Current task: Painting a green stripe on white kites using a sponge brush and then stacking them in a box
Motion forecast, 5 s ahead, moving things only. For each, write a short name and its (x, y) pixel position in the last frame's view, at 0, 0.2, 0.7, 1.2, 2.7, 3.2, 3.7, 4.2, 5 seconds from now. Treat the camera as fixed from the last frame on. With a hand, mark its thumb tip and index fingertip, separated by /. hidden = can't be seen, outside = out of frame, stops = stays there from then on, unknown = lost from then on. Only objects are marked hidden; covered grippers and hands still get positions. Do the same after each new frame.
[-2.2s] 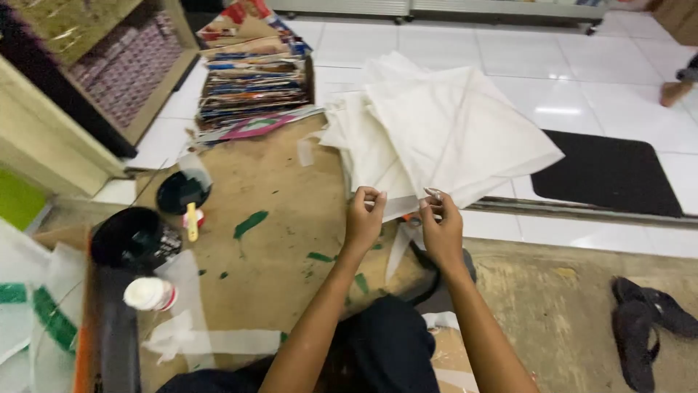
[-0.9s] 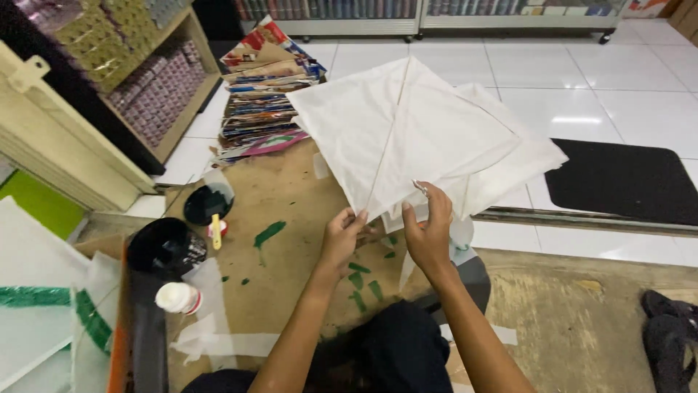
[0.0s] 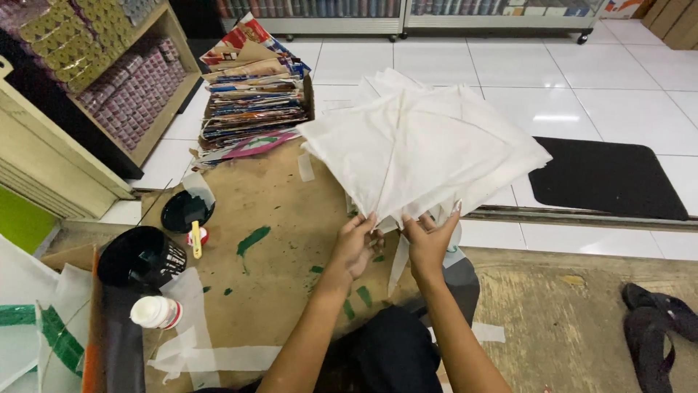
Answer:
white diamond kite: (395, 153) (401, 148) (390, 155) (398, 135) (360, 176) (356, 180) (341, 183) (323, 196) (304, 199)
white diamond kite: hidden hidden (384, 180) (404, 187) (373, 219) (372, 211) (349, 225) (348, 222) (339, 218)
left hand: (376, 212)/(377, 219) (370, 205)/(369, 212) (376, 208)/(376, 215) (334, 169)/(339, 180) (305, 236)/(291, 206) (366, 226)/(363, 205) (387, 219)/(395, 203) (358, 220)/(360, 219) (347, 224)/(351, 219)
right hand: (405, 217)/(461, 206) (406, 218)/(458, 205) (396, 211)/(447, 201) (399, 218)/(445, 205) (427, 202)/(478, 193) (416, 209)/(461, 201) (399, 225)/(440, 202) (391, 219)/(423, 198) (368, 224)/(396, 194)

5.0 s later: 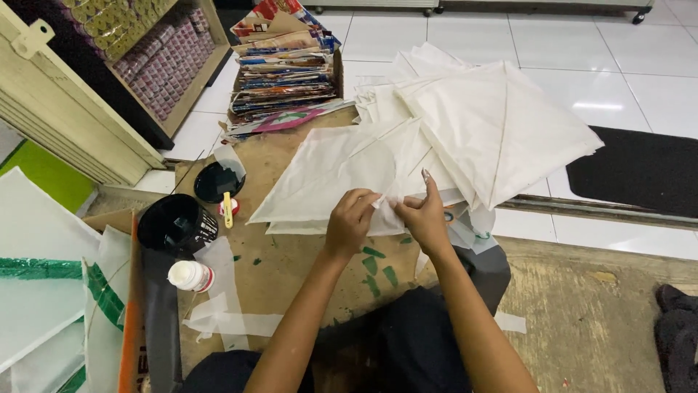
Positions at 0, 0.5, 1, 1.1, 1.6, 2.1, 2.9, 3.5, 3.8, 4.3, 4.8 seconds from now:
white diamond kite: (333, 175) (334, 168) (333, 150) (331, 152) (348, 178) (354, 168) (356, 173) (350, 176) (346, 176) (334, 181) (325, 185)
white diamond kite: (365, 196) (373, 197) (368, 190) (366, 189) (379, 229) (382, 229) (351, 231) (348, 226) (342, 223) (341, 224) (332, 223)
left hand: (374, 202)/(379, 197) (358, 182)/(364, 179) (301, 160)/(306, 158) (294, 160)/(300, 160) (360, 226)/(361, 223) (332, 219)/(341, 217) (294, 251)/(299, 208) (362, 224)/(362, 200) (358, 212)/(364, 205) (341, 221)/(345, 214) (354, 210)/(359, 200)
right hand: (395, 204)/(426, 176) (392, 203)/(421, 172) (409, 206)/(435, 180) (410, 208)/(436, 181) (409, 180)/(447, 155) (423, 180)/(465, 153) (390, 208)/(441, 183) (391, 204)/(431, 184) (392, 204)/(424, 185) (415, 189)/(433, 186) (403, 199)/(423, 193)

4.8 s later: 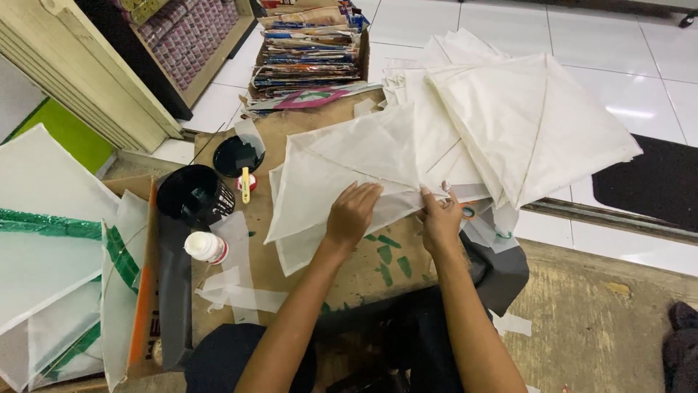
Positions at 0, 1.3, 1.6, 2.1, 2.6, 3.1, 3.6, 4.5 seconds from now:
white diamond kite: (347, 170) (333, 147) (326, 135) (328, 131) (350, 149) (350, 154) (346, 166) (322, 201)
white diamond kite: (351, 210) (356, 195) (364, 176) (422, 124) (487, 129) (479, 131) stops
left hand: (374, 198)/(381, 189) (342, 162)/(349, 157) (322, 153)/(328, 145) (341, 164)/(343, 151) (375, 183)/(375, 170) (376, 195)/(377, 182) (385, 218)/(379, 199) (329, 259)/(313, 226)
right hand: (425, 191)/(446, 187) (428, 190)/(451, 187) (438, 188)/(463, 180) (506, 171)/(533, 174) (527, 178)/(578, 200) (520, 181)/(598, 166) (401, 182)/(441, 167) (355, 99)/(360, 71)

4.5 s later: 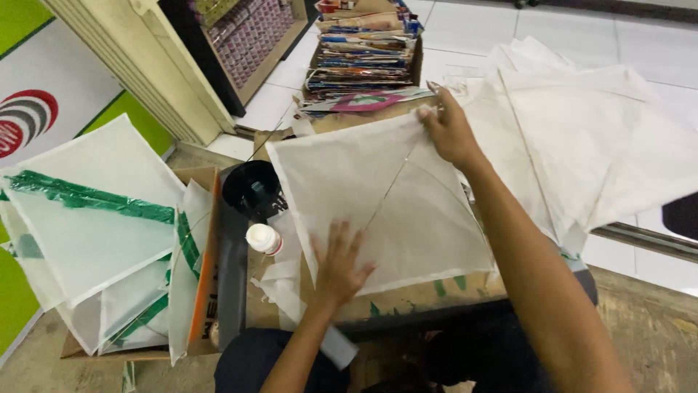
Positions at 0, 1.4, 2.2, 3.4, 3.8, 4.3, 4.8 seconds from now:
white diamond kite: (376, 205) (374, 206) (377, 205) (395, 212) (388, 223) (368, 232) (369, 233)
white diamond kite: (537, 142) (537, 142) (548, 142) (571, 126) (572, 117) (558, 118) (558, 118)
stack of white kites: (578, 142) (578, 142) (586, 138) (586, 131) (579, 128) (542, 138) (542, 138)
left hand: (378, 263)/(364, 229) (399, 260)/(380, 230) (423, 286)/(397, 240) (422, 269)/(406, 241) (412, 283)/(393, 255) (399, 289)/(379, 261) (381, 275)/(370, 253)
right hand: (419, 107)/(427, 79) (463, 182)/(456, 158) (476, 233)/(467, 176) (499, 202)/(496, 155) (506, 200)/(491, 158) (424, 238)/(417, 207) (418, 221)/(418, 196)

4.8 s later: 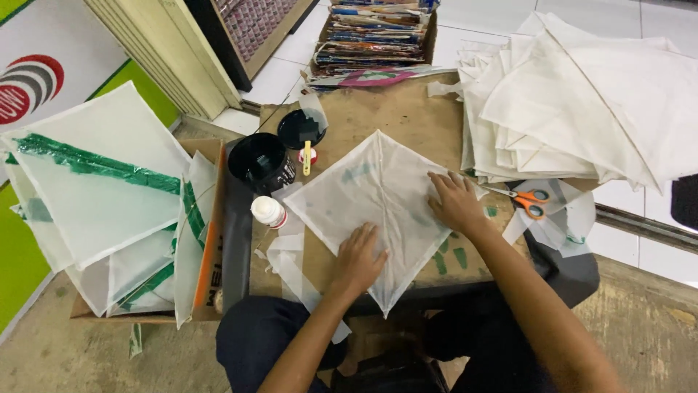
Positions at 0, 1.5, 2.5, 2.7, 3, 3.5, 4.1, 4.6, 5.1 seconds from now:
sponge brush with yellow handle: (308, 152) (304, 115) (262, 142) (265, 145) (262, 148) (262, 120) (292, 118) (311, 113) (306, 118)
left hand: (388, 250)/(377, 228) (245, 156)/(247, 146) (232, 164)/(236, 152) (232, 167)/(236, 157) (233, 168)/(237, 158) (233, 159)/(236, 149) (244, 153)/(246, 145) (258, 150)/(260, 143) (258, 150)/(260, 143)
right hand: (427, 200)/(429, 175) (317, 122)/(319, 124) (264, 135)/(259, 118) (267, 146)/(265, 128) (265, 149)/(260, 131) (269, 114)/(267, 93) (315, 101)/(316, 93) (321, 102)/(327, 96) (311, 116)/(313, 102)

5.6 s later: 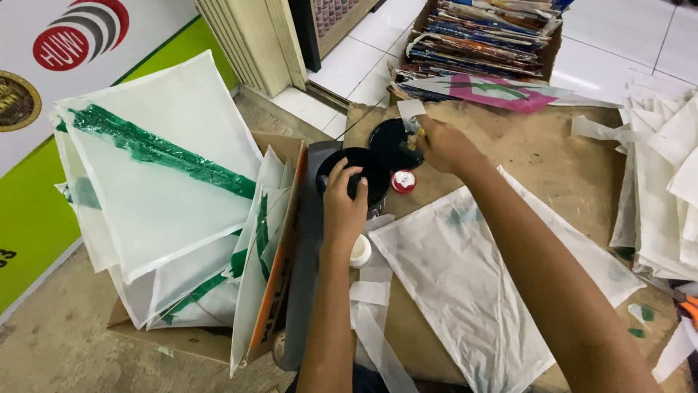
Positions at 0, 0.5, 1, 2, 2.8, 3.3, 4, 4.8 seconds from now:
sponge brush with yellow handle: (412, 142) (409, 140) (414, 133) (419, 136) (407, 133) (403, 133) (406, 133) (503, 125)
left hand: (363, 180)/(363, 170) (362, 181)/(361, 171) (365, 182)/(365, 171) (384, 155)/(387, 145) (385, 158)/(382, 144) (387, 159)/(380, 143) (386, 158)/(377, 143) (419, 193)/(420, 177)
right hand: (421, 140)/(416, 121) (413, 138)/(407, 120) (418, 122)/(422, 104) (421, 126)/(423, 113) (408, 124)/(408, 100) (401, 125)/(405, 105) (406, 132)/(411, 111) (547, 140)/(541, 135)

